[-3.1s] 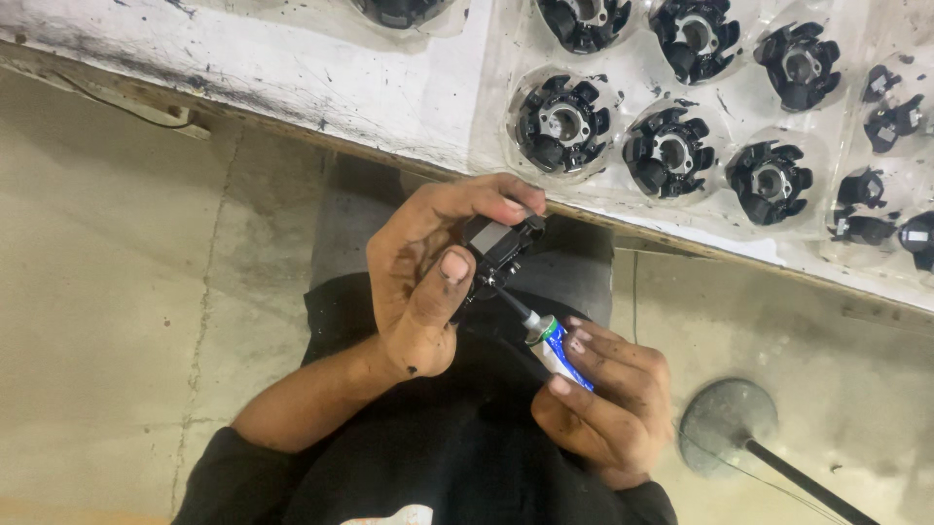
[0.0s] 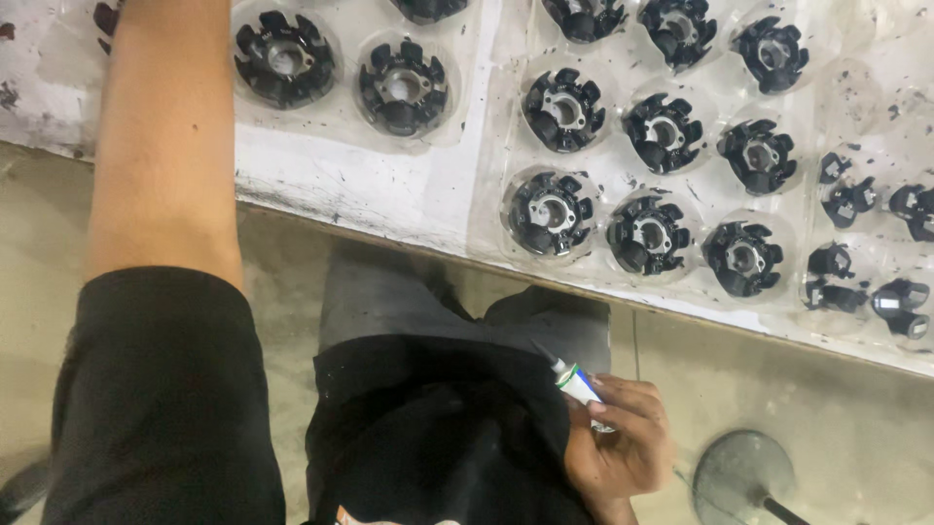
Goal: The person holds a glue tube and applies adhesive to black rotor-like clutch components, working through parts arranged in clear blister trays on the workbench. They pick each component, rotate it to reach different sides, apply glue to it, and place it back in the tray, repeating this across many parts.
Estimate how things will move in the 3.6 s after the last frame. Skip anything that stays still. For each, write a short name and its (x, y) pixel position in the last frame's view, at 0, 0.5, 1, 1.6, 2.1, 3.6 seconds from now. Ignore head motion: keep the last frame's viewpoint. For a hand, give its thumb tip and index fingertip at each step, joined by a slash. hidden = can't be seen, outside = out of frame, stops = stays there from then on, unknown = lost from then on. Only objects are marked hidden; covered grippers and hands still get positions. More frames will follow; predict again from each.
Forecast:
blue and white glue tube: (579, 389) (557, 384) (533, 391) (540, 417) (536, 438) (562, 430)
black rotor with metal hub: hidden hidden (201, 109) (429, 320) (457, 353) (464, 342)
right hand: (574, 391)/(600, 403) (551, 385)/(577, 398) (528, 392)/(562, 406) (541, 420)/(563, 440) (533, 447)/(546, 462) (553, 432)/(568, 451)

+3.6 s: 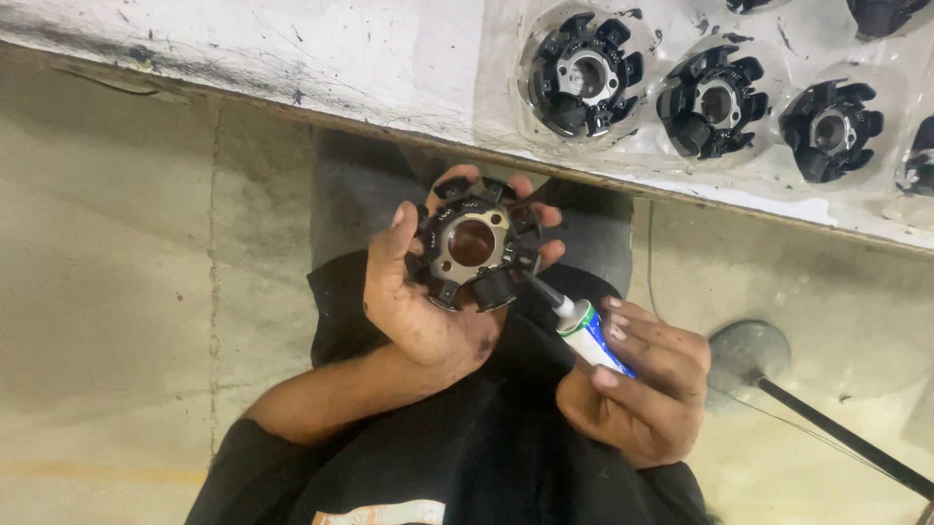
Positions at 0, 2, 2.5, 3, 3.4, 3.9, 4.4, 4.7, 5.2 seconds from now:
blue and white glue tube: (590, 338) (567, 256) (547, 277) (581, 268) (588, 277) (579, 339) (577, 347) stops
black rotor with metal hub: hidden hidden hidden hidden (327, 45) (468, 269) (495, 274) (509, 259) (481, 243)
right hand: (578, 340)/(597, 362) (557, 260)/(593, 274) (543, 303)/(566, 291) (565, 273)/(616, 279) (577, 276)/(625, 297) (579, 352)/(601, 369) (569, 356)/(587, 381) (569, 357)/(589, 377) (577, 355)/(594, 376)

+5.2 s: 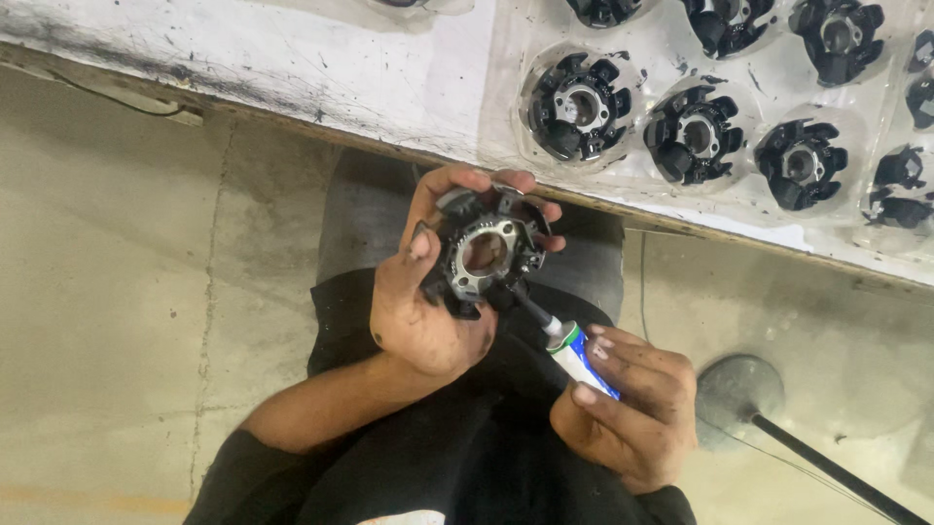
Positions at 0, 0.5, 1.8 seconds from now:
blue and white glue tube: (578, 359) (578, 343) (512, 254)
right hand: (570, 367)/(586, 386) (568, 349)/(581, 370) (503, 273)/(519, 271)

